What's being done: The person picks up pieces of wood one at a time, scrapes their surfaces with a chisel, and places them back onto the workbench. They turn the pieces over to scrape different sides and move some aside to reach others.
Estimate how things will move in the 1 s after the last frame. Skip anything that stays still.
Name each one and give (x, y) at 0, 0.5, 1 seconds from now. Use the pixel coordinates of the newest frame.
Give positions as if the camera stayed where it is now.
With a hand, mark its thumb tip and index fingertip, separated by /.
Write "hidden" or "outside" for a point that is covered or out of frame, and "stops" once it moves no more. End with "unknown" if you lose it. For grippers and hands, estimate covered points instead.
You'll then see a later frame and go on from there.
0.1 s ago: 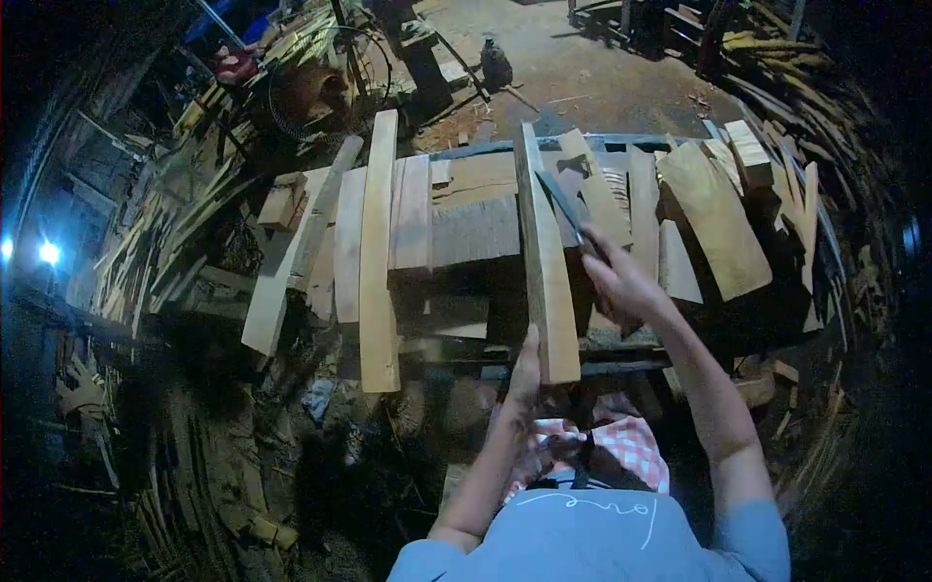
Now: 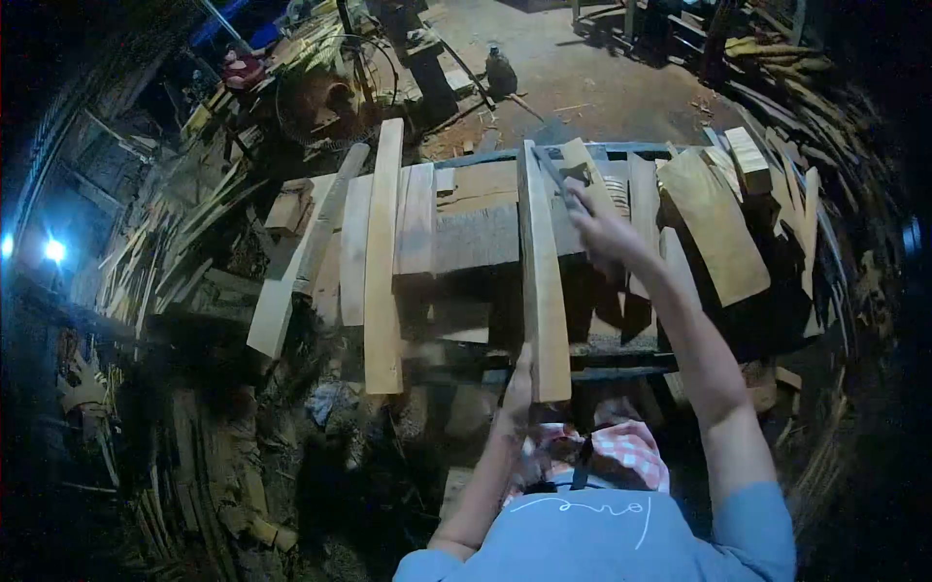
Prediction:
metal chisel with wooden handle: (566, 195) (626, 343) (592, 352)
left hand: (522, 348)/(553, 351) (531, 313)/(563, 314) (517, 317)/(561, 320)
right hand: (570, 216)/(566, 195) (660, 415)/(649, 370) (629, 406)/(619, 365)

